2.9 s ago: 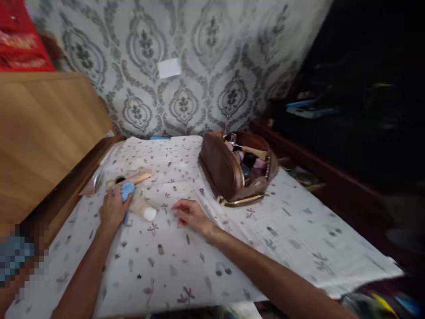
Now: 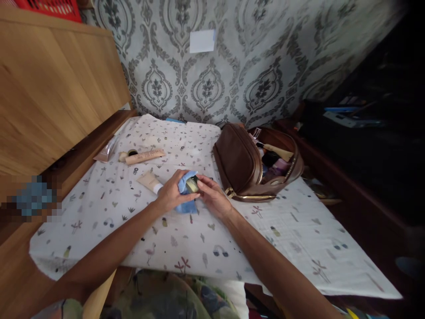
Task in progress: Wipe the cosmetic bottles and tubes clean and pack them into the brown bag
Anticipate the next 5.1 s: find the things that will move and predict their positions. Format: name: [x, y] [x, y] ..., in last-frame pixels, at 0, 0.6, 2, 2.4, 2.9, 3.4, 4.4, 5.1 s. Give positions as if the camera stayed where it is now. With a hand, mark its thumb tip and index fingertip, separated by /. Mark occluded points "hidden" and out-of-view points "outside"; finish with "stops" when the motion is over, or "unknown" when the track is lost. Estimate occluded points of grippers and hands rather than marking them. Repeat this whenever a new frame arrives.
blue cloth: [187, 191] [182, 207] [253, 161] [252, 163] [251, 164] [253, 163] [207, 170] [127, 162]
small jar with green lid: [193, 184] [195, 176] [323, 158] [274, 144] [262, 145] hidden hidden hidden
small jar with black lid: [132, 153] [132, 153] [132, 153] [132, 153] [132, 153] [132, 153] [132, 153] [145, 152]
left hand: [198, 193]/[193, 175] [195, 187]/[191, 194] [240, 159]/[267, 154] [245, 160]/[265, 154] [244, 162]/[266, 153] [246, 163]/[267, 153] [195, 175]/[215, 163] [138, 152]/[130, 155]
right hand: [197, 182]/[193, 178] [194, 184]/[199, 171] [324, 162]/[320, 147] [273, 150]/[271, 139] [263, 151]/[263, 144] [260, 157]/[256, 150] [270, 139]/[270, 148] [184, 189]/[195, 203]

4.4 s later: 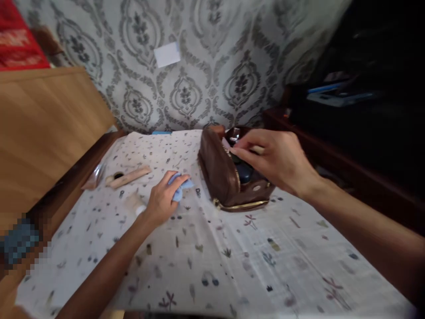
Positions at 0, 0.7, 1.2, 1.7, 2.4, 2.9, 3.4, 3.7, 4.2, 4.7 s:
blue cloth: [181, 186] [109, 188] [125, 190] [160, 216] [166, 218] [159, 220] [158, 222] [156, 220] [162, 222] [163, 221]
small jar with black lid: [118, 176] [127, 174] [134, 172] [177, 199] [177, 196] [173, 201] [171, 203] [168, 207] [174, 198] [175, 198]
left hand: [168, 194]/[188, 178] [119, 176]/[112, 180] [124, 169]/[128, 175] [162, 195]/[165, 193] [164, 197]/[169, 197] [163, 203]/[168, 200] [161, 199]/[160, 202] [158, 194]/[162, 199] [165, 199]/[168, 201] [164, 199]/[166, 198]
right hand: [229, 147]/[234, 156] [151, 216]/[170, 226] [160, 209]/[162, 201] [170, 208]/[170, 193] [166, 206]/[169, 193] [161, 213]/[166, 189] [162, 215]/[161, 198] [161, 218]/[160, 202] [165, 210]/[171, 195] [168, 210]/[171, 192]

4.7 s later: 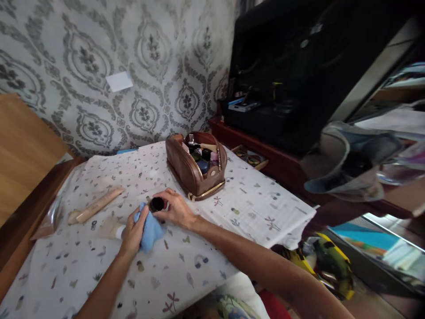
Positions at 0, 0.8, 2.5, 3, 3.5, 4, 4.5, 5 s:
blue cloth: [150, 229] [166, 206] [186, 175] [186, 175] [186, 176] [183, 180] [125, 208] [80, 230]
small jar with black lid: [156, 205] [177, 188] hidden hidden hidden hidden hidden hidden
left hand: [146, 208]/[147, 208] [163, 183]/[161, 187] [187, 179]/[198, 167] [187, 178]/[198, 166] [187, 179]/[198, 166] [183, 183]/[195, 167] [119, 197]/[123, 185] [72, 215]/[75, 210]
right hand: [152, 215]/[151, 199] [175, 198]/[171, 182] unknown

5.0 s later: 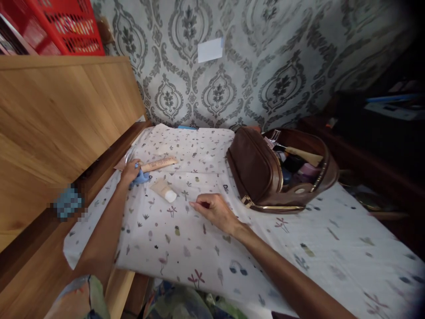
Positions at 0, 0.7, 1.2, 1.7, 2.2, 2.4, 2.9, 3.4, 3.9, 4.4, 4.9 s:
blue cloth: [140, 178] [148, 174] [202, 200] [202, 206] [201, 207] [203, 207] [203, 211] [201, 220] [245, 228] [292, 180] [263, 170]
small jar with pale yellow lid: [145, 163] [152, 160] [209, 185] [209, 196] [212, 186] [211, 186] [209, 188] [204, 197] [253, 196] [348, 179] [293, 129]
left hand: [139, 164]/[141, 162] [153, 163]/[149, 154] [210, 185]/[209, 186] [207, 184]/[203, 189] [206, 186]/[209, 182] [210, 190]/[210, 182] [209, 191]/[209, 185] [203, 181]/[202, 184] [253, 176]/[245, 184] [299, 158]/[295, 159] [281, 144]/[283, 148]
right hand: [190, 202]/[207, 213] [196, 198]/[197, 202] [216, 188]/[207, 193] [203, 206]/[202, 187] [212, 189]/[209, 185] [210, 189]/[207, 184] [212, 188]/[207, 187] [203, 204]/[201, 191] [255, 208]/[252, 180] [350, 188]/[344, 165] [297, 129]/[289, 127]

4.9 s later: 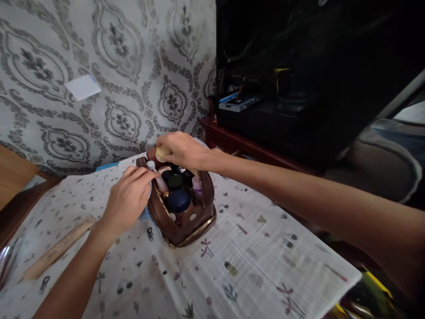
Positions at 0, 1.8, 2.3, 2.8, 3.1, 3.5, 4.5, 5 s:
blue cloth: [145, 215] [141, 212] [143, 217] [65, 284] [49, 292] outside outside outside
small jar with pale yellow lid: [163, 153] [160, 170] [160, 170] hidden hidden hidden hidden hidden
beige tube with white cap: [61, 299] [61, 299] [61, 299] [61, 299] [61, 299] [60, 311] [118, 269] [159, 261]
left hand: [149, 179]/[162, 176] [149, 212]/[150, 201] [140, 214]/[155, 198] [39, 271]/[62, 245] [44, 303]/[59, 274] outside/[70, 297] [104, 294]/[112, 274] [146, 301]/[151, 280]

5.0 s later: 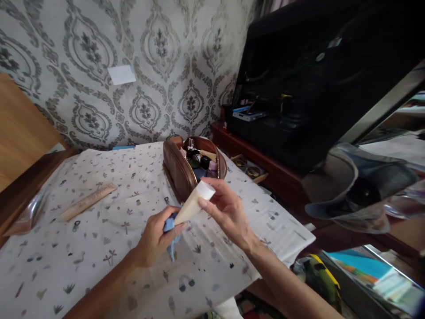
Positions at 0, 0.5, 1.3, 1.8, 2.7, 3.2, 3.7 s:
blue cloth: [171, 233] [201, 208] [200, 208] [172, 212] [36, 220] [41, 218] hidden
beige tube with white cap: [193, 203] [221, 154] [210, 174] stops
rose-gold tube with silver cap: [25, 217] [25, 217] [25, 217] [25, 217] [33, 208] [38, 203] hidden
left hand: [185, 222]/[183, 217] [206, 210]/[204, 187] [203, 211]/[205, 192] [173, 213]/[177, 201] [29, 211]/[28, 205] [39, 211]/[29, 214] unknown
right hand: [199, 198]/[200, 184] [222, 153]/[226, 138] [212, 172]/[205, 162] [209, 195]/[220, 204] [133, 246]/[144, 253] [129, 244]/[140, 248] [133, 236]/[141, 242]

